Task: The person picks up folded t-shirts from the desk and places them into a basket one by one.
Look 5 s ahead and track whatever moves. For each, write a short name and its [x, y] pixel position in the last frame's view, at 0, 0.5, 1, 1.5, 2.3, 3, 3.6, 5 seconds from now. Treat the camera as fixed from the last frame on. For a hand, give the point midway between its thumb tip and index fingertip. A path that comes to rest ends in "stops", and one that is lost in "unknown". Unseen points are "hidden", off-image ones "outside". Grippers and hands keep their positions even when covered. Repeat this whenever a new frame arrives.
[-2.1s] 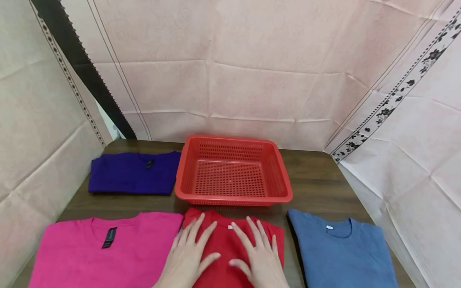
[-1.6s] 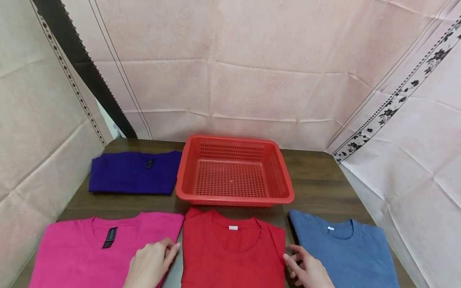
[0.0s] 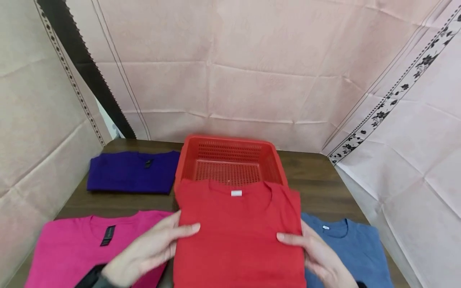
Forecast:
red folded t-shirt: [238, 236] [235, 168] [231, 178] stops
gray-blue folded t-shirt: [347, 253] [347, 253] [347, 253] [347, 253] [347, 253] [337, 258] [328, 255] [268, 172]
left hand: [198, 217] [207, 158] [203, 168] [212, 188] [265, 223] [296, 254] [298, 243] [237, 156]
right hand: [278, 223] [260, 166] [259, 167] [247, 193] [313, 223] unknown

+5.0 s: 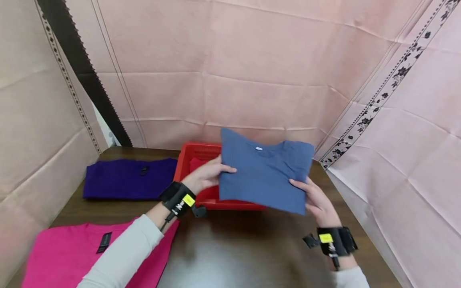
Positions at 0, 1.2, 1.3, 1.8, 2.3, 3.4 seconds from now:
gray-blue folded t-shirt: [264, 173] [227, 180] stops
left hand: [235, 160] [204, 167] [208, 180] [206, 191] [206, 181] [42, 266]

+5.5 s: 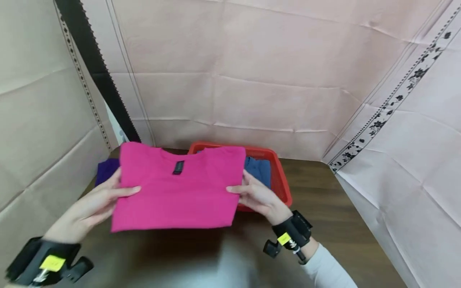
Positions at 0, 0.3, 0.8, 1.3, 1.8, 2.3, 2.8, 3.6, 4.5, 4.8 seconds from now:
pink folded t-shirt: [180, 188] [222, 173] [237, 171] [236, 178] [232, 173] stops
dark purple folded t-shirt: [107, 170] [107, 170] [107, 170] [107, 170] [107, 170] [107, 170] [107, 170] [107, 170] [129, 202] [122, 222]
left hand: [134, 176] [181, 157] [202, 158] [201, 165] [221, 182] [220, 189] [218, 183] [140, 177] [123, 209] [120, 228]
right hand: [229, 174] [258, 167] [266, 165] [267, 166] [243, 181] [246, 188] [238, 180] [141, 196] [149, 243] [150, 269]

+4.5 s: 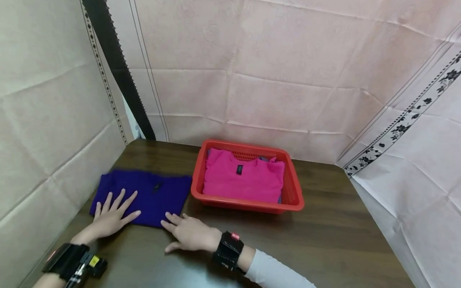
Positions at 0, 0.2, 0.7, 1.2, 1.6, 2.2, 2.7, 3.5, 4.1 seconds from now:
dark purple folded t-shirt: [142, 198] [135, 217] [136, 244] [134, 243] [133, 242] [138, 243] [131, 233] [244, 169] [247, 179]
left hand: [137, 202] [133, 221] [134, 247] [80, 226] [95, 229] unknown
right hand: [160, 237] [160, 263] outside [202, 235] [187, 236] [168, 237] [177, 221] [273, 167] [276, 167]

